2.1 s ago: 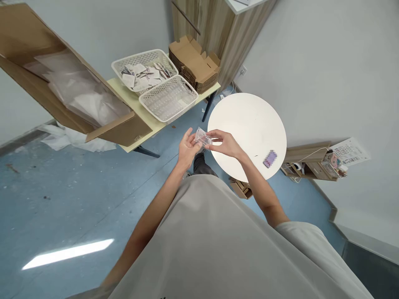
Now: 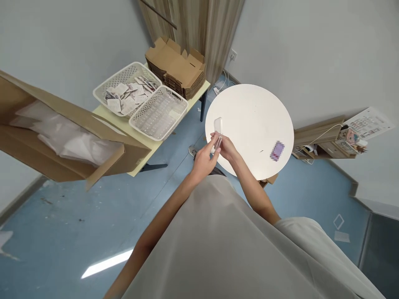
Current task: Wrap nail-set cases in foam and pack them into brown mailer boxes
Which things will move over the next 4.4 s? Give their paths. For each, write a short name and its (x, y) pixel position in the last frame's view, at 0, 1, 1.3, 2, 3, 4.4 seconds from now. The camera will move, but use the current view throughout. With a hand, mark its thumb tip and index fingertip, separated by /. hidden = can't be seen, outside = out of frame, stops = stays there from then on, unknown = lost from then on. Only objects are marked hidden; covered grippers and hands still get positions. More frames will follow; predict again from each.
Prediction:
clear hinged plastic case: (218, 135) (217, 116) (218, 120) hidden (219, 122) (219, 122)
left hand: (222, 149)/(220, 135) (203, 112)/(200, 103) (193, 103)/(189, 96) (157, 104)/(151, 101) (143, 124)/(137, 122) (221, 151)/(218, 153)
right hand: (213, 129)/(213, 136) (222, 115)/(220, 119) (222, 121)/(221, 124) (179, 82)/(182, 87) (146, 100)/(144, 98) (219, 144)/(221, 142)

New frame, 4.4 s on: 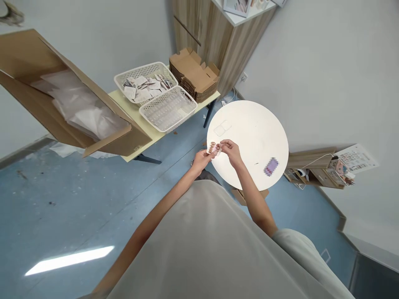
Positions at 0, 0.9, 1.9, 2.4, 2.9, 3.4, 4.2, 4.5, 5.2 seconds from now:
card of red press-on nails: (214, 149) (220, 149) (216, 148) (209, 149) (203, 144) (215, 137) stops
left hand: (219, 151)/(216, 154) (218, 149)/(215, 149) (212, 146)/(212, 148) (208, 145)/(211, 148) (207, 147)/(208, 144) (214, 135)/(212, 135) (215, 129)/(217, 126) (218, 128)/(219, 125) (216, 133)/(216, 129)
right hand: (219, 144)/(221, 143) (222, 145)/(226, 145) (218, 146)/(220, 146) (205, 153)/(208, 152) (200, 149)/(202, 148) (220, 135)/(219, 140) (223, 134)/(223, 137) (225, 131)/(224, 134) (221, 134)/(221, 137)

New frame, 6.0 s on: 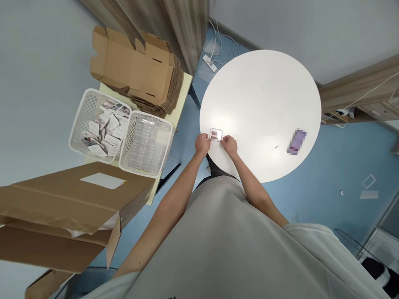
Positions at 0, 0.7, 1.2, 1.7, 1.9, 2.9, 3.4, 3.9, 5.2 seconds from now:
white foam wrap sheet: hidden hidden hidden hidden (84, 208) (200, 175) (256, 136) (267, 139) (252, 134)
left hand: (210, 138)/(209, 136) (183, 175)/(176, 168) (100, 243)/(78, 244) (118, 236)/(93, 240) (119, 236)/(95, 238) (223, 193)/(213, 179) (267, 158)/(268, 149) (267, 131)/(261, 140) (243, 127)/(243, 127)
right hand: (222, 140)/(222, 139) (215, 153)/(215, 150) (112, 242)/(109, 232) (120, 222)/(110, 218) (119, 220)/(116, 216) (237, 200)/(231, 193) (276, 167)/(266, 161) (282, 161)/(281, 151) (276, 134)/(273, 144)

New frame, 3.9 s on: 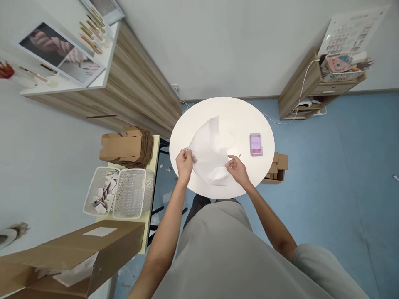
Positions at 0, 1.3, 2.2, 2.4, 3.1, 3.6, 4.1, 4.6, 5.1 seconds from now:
white foam wrap sheet: (209, 153) (213, 154) (217, 150) stops
left hand: (190, 148)/(192, 156) (201, 152)/(202, 152) (203, 157)/(202, 158) (202, 157)/(200, 155) (216, 166)/(215, 156) (218, 177)/(213, 159) (213, 177)/(208, 160) (196, 171)/(186, 156) (186, 171)/(185, 159)
right hand: (226, 165)/(227, 158) (224, 146)/(228, 154) (228, 149)/(230, 153) (228, 149)/(230, 151) (217, 165)/(218, 156) (216, 169)/(218, 160) (225, 160)/(229, 150) (245, 144)/(255, 137) (246, 144)/(255, 136)

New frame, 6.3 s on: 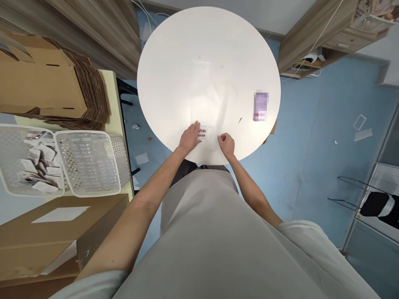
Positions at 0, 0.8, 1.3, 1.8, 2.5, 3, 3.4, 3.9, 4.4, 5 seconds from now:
white foam wrap sheet: (209, 115) (200, 110) (201, 112) (204, 113) (202, 114) (204, 113) (204, 113) (205, 109) stops
left hand: (202, 139)/(200, 122) (192, 130)/(193, 132) (192, 130)/(192, 132) (198, 130)/(201, 122) (195, 145)/(201, 129) (195, 143)/(202, 130) (195, 140)/(201, 129) (197, 125)/(197, 127) (203, 120)/(205, 111) (198, 131)/(205, 119)
right hand: (218, 136)/(219, 139) (198, 137)/(199, 138) (202, 133)/(205, 135) (205, 134)/(205, 137) (205, 134)/(208, 138) (210, 138)/(201, 131) (209, 139)/(202, 132) (206, 128)/(207, 132) (208, 121)/(206, 120) (207, 132)/(203, 122)

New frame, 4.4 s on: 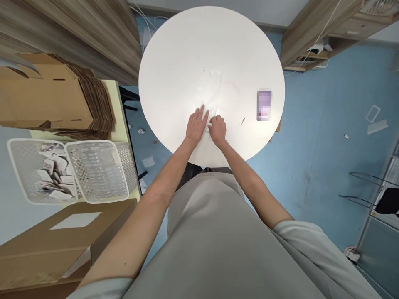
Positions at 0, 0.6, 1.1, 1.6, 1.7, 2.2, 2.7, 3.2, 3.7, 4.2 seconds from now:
white foam wrap sheet: (208, 108) (206, 108) (206, 117) (204, 116) (205, 115) (207, 123) (205, 122) (202, 119) (204, 126) (204, 123)
left hand: (205, 122)/(207, 113) (201, 133)/(207, 121) (205, 135)/(204, 131) (202, 127)/(201, 120) (205, 129)/(206, 119) (206, 143)/(209, 131) (207, 131)/(206, 127) (199, 128)/(199, 132) (197, 131)/(197, 130) (200, 127)/(199, 127)
right hand: (210, 123)/(209, 122) (210, 134)/(205, 124) (211, 136)/(210, 131) (211, 123)/(210, 119) (211, 124)/(207, 121) (212, 142)/(209, 133) (211, 131)/(211, 128) (209, 120)/(208, 115) (211, 137)/(207, 127) (210, 126)/(212, 125)

